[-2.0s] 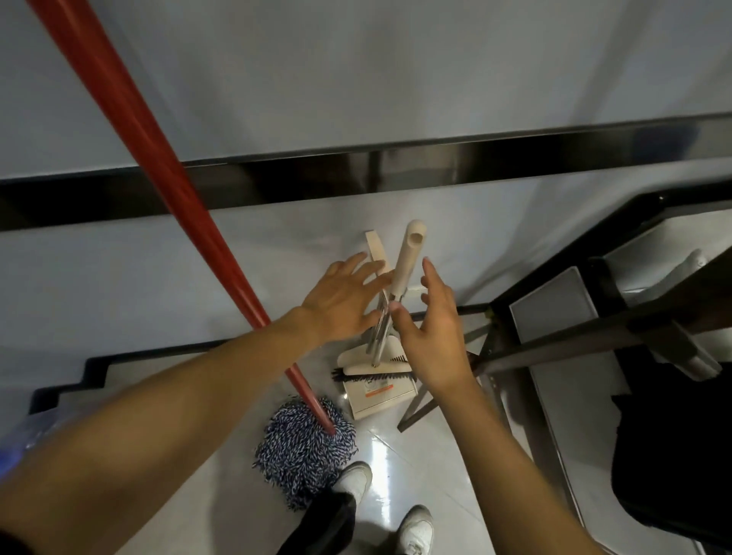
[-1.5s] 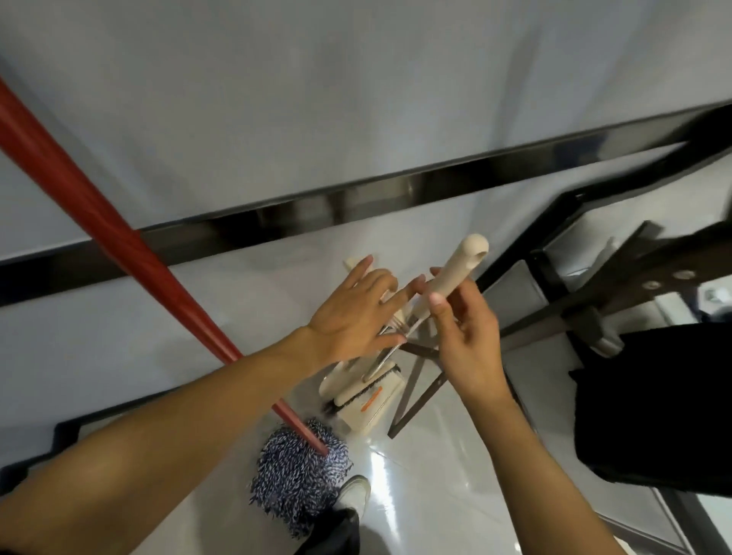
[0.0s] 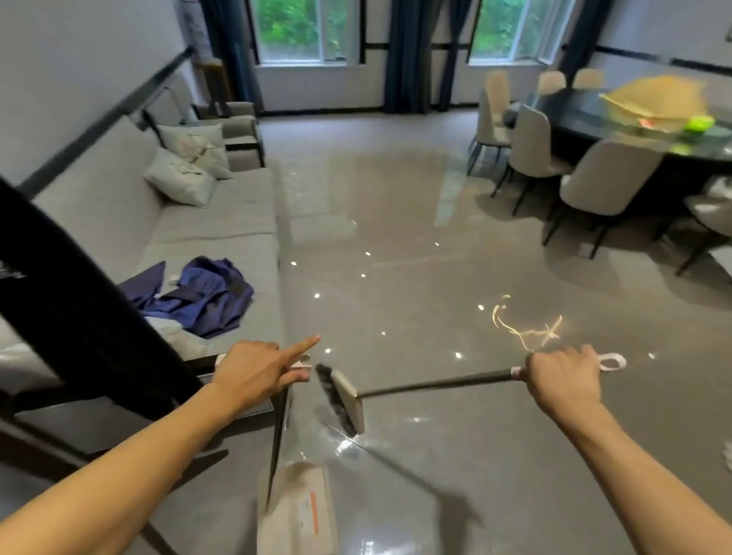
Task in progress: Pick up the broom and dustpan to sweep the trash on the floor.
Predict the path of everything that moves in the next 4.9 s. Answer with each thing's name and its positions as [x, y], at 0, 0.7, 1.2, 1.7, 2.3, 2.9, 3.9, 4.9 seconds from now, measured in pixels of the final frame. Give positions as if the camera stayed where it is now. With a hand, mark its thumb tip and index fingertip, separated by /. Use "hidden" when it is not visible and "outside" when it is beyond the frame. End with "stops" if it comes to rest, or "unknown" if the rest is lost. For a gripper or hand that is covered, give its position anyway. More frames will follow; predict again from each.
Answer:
broom with metal shaft and cream grip: [457, 382] [493, 425] [572, 459] outside outside outside outside outside
cream long-handled dustpan: [295, 509] [418, 417] [465, 473] [512, 538] outside outside outside outside
left hand: [311, 374]/[319, 329] [455, 338]/[464, 316] [543, 371]/[561, 366] [685, 484]/[712, 487] outside outside outside outside
right hand: [515, 364]/[535, 373] [547, 490]/[539, 502] [563, 470]/[559, 471] outside outside outside outside outside

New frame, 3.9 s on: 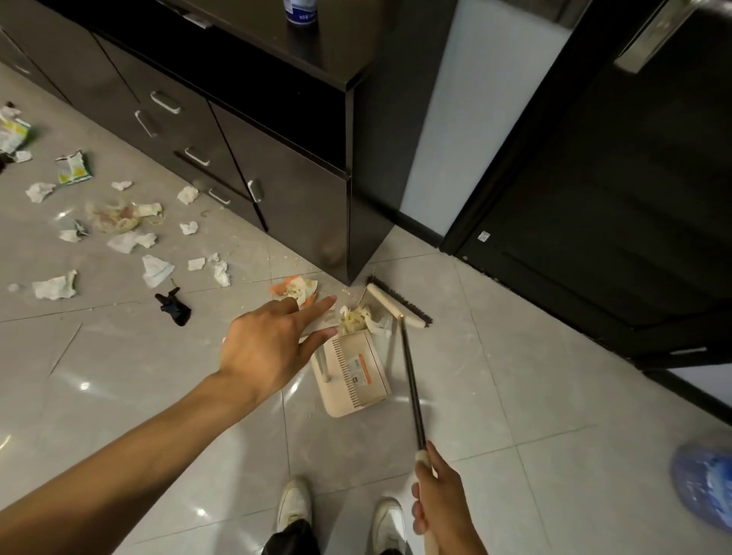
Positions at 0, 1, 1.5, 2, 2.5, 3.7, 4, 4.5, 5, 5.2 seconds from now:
broom with metal shaft and cream grip: [413, 387] [421, 368] [427, 369] [335, 420] [499, 450] [603, 431] [535, 389] [433, 400] [440, 445] [393, 441]
cream long-handled dustpan: [349, 373] [368, 359] [327, 410] [266, 437] [341, 424] [506, 386] [489, 372] [398, 378] [316, 414] [303, 431]
crumpled yellow-stained tissue: [359, 319] [378, 309] [351, 334] [307, 349] [334, 338] stops
left hand: [335, 324]/[330, 291] [346, 319]/[335, 283] [292, 357]/[291, 317] [236, 379]/[243, 341] [313, 384]/[322, 340] [479, 345]/[473, 316] [459, 331]/[449, 301] [365, 350]/[365, 317] [281, 379]/[291, 340] [275, 395]/[285, 357]
right hand: [419, 460]/[422, 441] [443, 427]/[434, 406] [428, 424]/[419, 414] [349, 489]/[352, 463] [491, 516]/[483, 501] [574, 472]/[580, 466] [524, 444]/[518, 429] [443, 464]/[443, 443] [429, 509]/[427, 498] [390, 511]/[390, 492]

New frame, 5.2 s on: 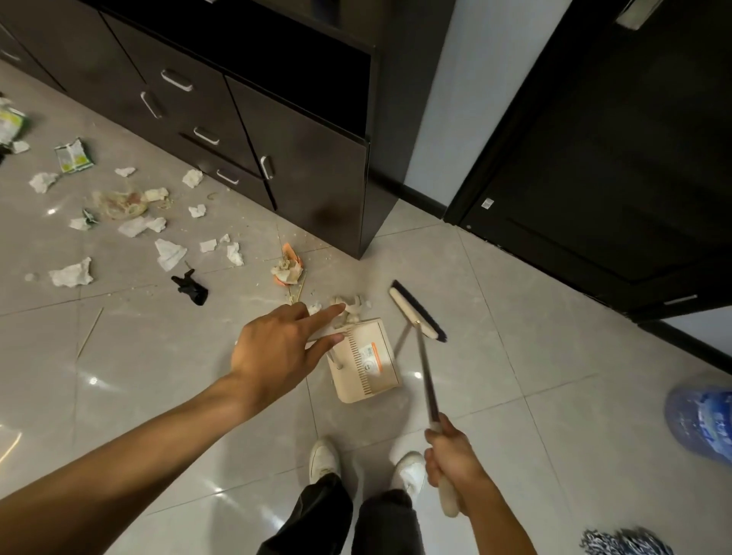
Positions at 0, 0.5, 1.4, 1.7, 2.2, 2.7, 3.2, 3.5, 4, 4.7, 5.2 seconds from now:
broom with metal shaft and cream grip: [428, 379] [485, 426] [467, 516] [487, 528] [322, 473] [333, 418] [278, 433] [304, 445] [241, 425] [246, 503] outside
cream long-handled dustpan: [361, 360] [388, 394] [418, 511] [376, 517] [241, 474] [172, 431] [164, 423] [157, 429] [144, 430] [158, 455] [78, 548]
crumpled yellow-stained tissue: [348, 307] [348, 307] [348, 307] [348, 307] [299, 361] [296, 295] stops
left hand: [337, 330]/[338, 300] [361, 368]/[360, 334] [374, 467]/[374, 428] [320, 472]/[321, 429] [192, 441]/[203, 406] [115, 412]/[126, 379] [108, 408]/[118, 376] [99, 411]/[110, 379] [93, 414]/[105, 378] [118, 436]/[138, 400] [51, 498]/[75, 458]
right hand: [431, 435]/[428, 422] [477, 491]/[473, 475] outside outside [308, 550]/[316, 520] [321, 472]/[323, 451] [262, 513]/[269, 486] [283, 512]/[283, 490] [229, 500]/[238, 476] outside/[215, 547] outside

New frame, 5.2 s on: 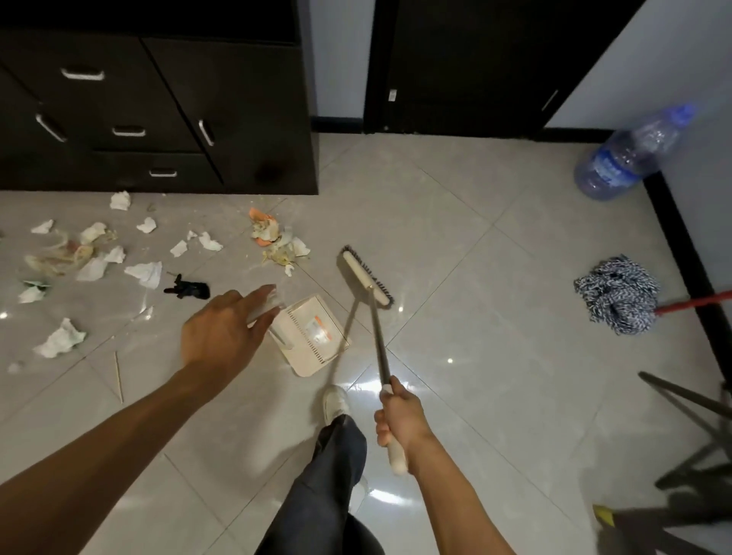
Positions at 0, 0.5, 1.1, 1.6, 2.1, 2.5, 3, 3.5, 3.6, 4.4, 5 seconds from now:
broom with metal shaft and cream grip: [380, 341] [395, 398] [208, 326] [249, 258] [191, 244] [240, 201] [176, 214] [217, 197] [216, 193] [182, 222] [137, 288]
cream long-handled dustpan: [309, 335] [273, 357] [121, 313] [105, 254] [112, 230] [112, 223] [113, 219] [104, 224] [102, 227] [97, 231] outside
crumpled yellow-stained tissue: [285, 252] [285, 252] [285, 252] [285, 252] [127, 195] [116, 191] [116, 191] [116, 191] [116, 191] [116, 191] [28, 239]
crumpled orange and white wrapper: [264, 228] [264, 228] [264, 228] [264, 228] [264, 228] [264, 228] [158, 182] [90, 142] [90, 142] [90, 142] outside
crumpled white tissue: [144, 274] [144, 274] [144, 274] [144, 274] [144, 274] [144, 274] [144, 274] [144, 274] [144, 274] [144, 274] [3, 250]
left hand: [272, 310]/[268, 287] [220, 334]/[214, 310] [63, 296]/[70, 278] [49, 250]/[49, 235] [49, 216]/[49, 209] [47, 220]/[44, 211] [55, 215]/[47, 206] [37, 225]/[33, 218] [32, 228]/[25, 219] [30, 232]/[21, 223] outside
right hand: [388, 397]/[389, 376] [385, 449]/[381, 438] [208, 370]/[212, 358] [245, 301]/[242, 292] [205, 284]/[205, 271] [247, 240]/[241, 233] [201, 243]/[192, 237] [231, 231]/[227, 223] [228, 224]/[223, 221] [204, 254]/[203, 248] [150, 327]/[154, 321]

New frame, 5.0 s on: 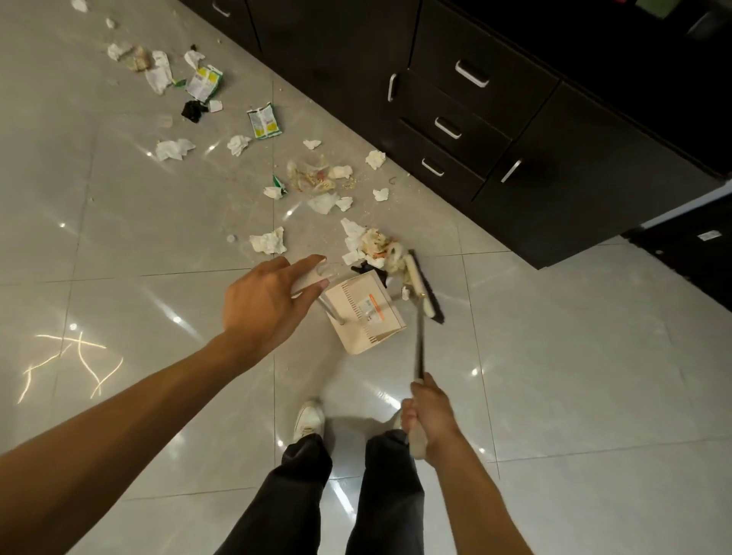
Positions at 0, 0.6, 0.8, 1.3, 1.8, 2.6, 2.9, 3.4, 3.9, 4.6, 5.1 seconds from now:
broom with metal shaft and cream grip: [420, 338] [427, 368] [378, 357] [374, 371] [368, 458] [299, 404] [245, 350] [274, 308] [288, 221] [267, 164] [231, 157]
cream long-handled dustpan: [361, 312] [303, 305] [301, 309] [294, 352] [273, 398] [185, 337] [139, 300] [136, 235] [199, 169] [165, 103] [160, 82]
crumpled yellow-stained tissue: [395, 259] [373, 250] [373, 250] [373, 250] [373, 250] [373, 250] [373, 250] [373, 250] [296, 163] hidden hidden
crumpled orange and white wrapper: [373, 244] [352, 229] [352, 229] [352, 229] [352, 229] [352, 229] [352, 229] [352, 229] [274, 156] [251, 130] [228, 121]
crumpled white tissue: [352, 232] [333, 216] [333, 216] [333, 216] [333, 216] [333, 216] [333, 216] [333, 216] [333, 216] [312, 205] hidden
left hand: [322, 278]/[317, 255] [261, 282]/[262, 257] [255, 285]/[255, 259] [235, 323]/[238, 295] [212, 356]/[214, 325] [130, 304]/[143, 281] [81, 271]/[92, 248] [86, 212]/[96, 193] [160, 125]/[164, 111] [134, 35]/[141, 27] [153, 43]/[159, 34]
right hand: [415, 391]/[412, 376] [408, 410]/[403, 405] [360, 403]/[358, 391] [355, 427]/[366, 406] [342, 514]/[341, 491] [262, 444]/[273, 428] [213, 384]/[222, 376] [236, 345]/[262, 336] [265, 259]/[261, 247] [244, 194]/[261, 192] [207, 192]/[229, 190]

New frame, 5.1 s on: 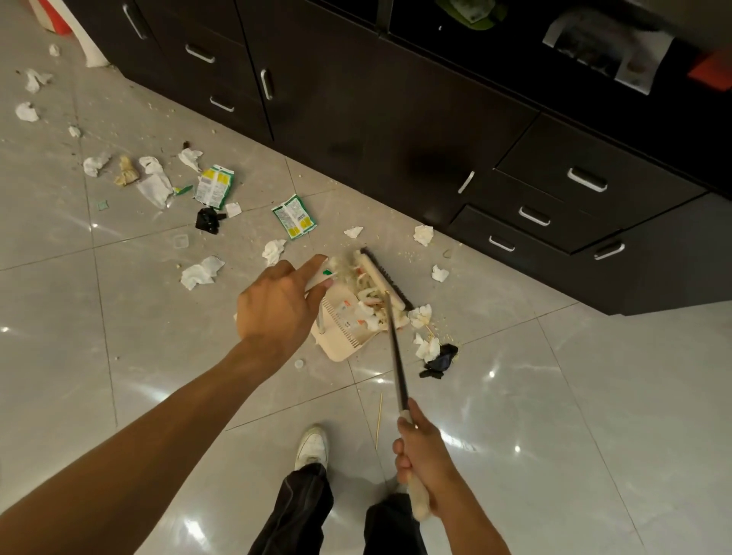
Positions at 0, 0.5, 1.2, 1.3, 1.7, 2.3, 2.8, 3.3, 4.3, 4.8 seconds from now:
broom with metal shaft and cream grip: [397, 357] [394, 366] [367, 333] [364, 346] [368, 389] [488, 440] [406, 419] [382, 398] [49, 397] outside
cream long-handled dustpan: [342, 324] [334, 329] [280, 325] [283, 323] [294, 322] [357, 337] [379, 347] [342, 344] outside outside
crumpled orange and white wrapper: [375, 309] [358, 322] [307, 316] [309, 316] [315, 324] hidden hidden hidden hidden hidden
stained clear plastic wrapper: [359, 278] [348, 282] [319, 286] [317, 290] [315, 297] [360, 299] [372, 315] [348, 300] [101, 279] outside
left hand: [326, 280]/[318, 256] [314, 283]/[306, 258] [233, 275]/[224, 253] [239, 272]/[230, 251] [269, 278]/[262, 257] [339, 308]/[344, 279] [374, 310]/[376, 280] [311, 314]/[302, 285] outside unknown
right hand: [401, 423]/[406, 399] [407, 450]/[412, 418] [384, 386]/[388, 363] [386, 412]/[386, 385] [406, 481]/[399, 451] [479, 520]/[488, 492] [403, 502]/[414, 469] [382, 483]/[393, 445] [125, 483]/[128, 412] outside

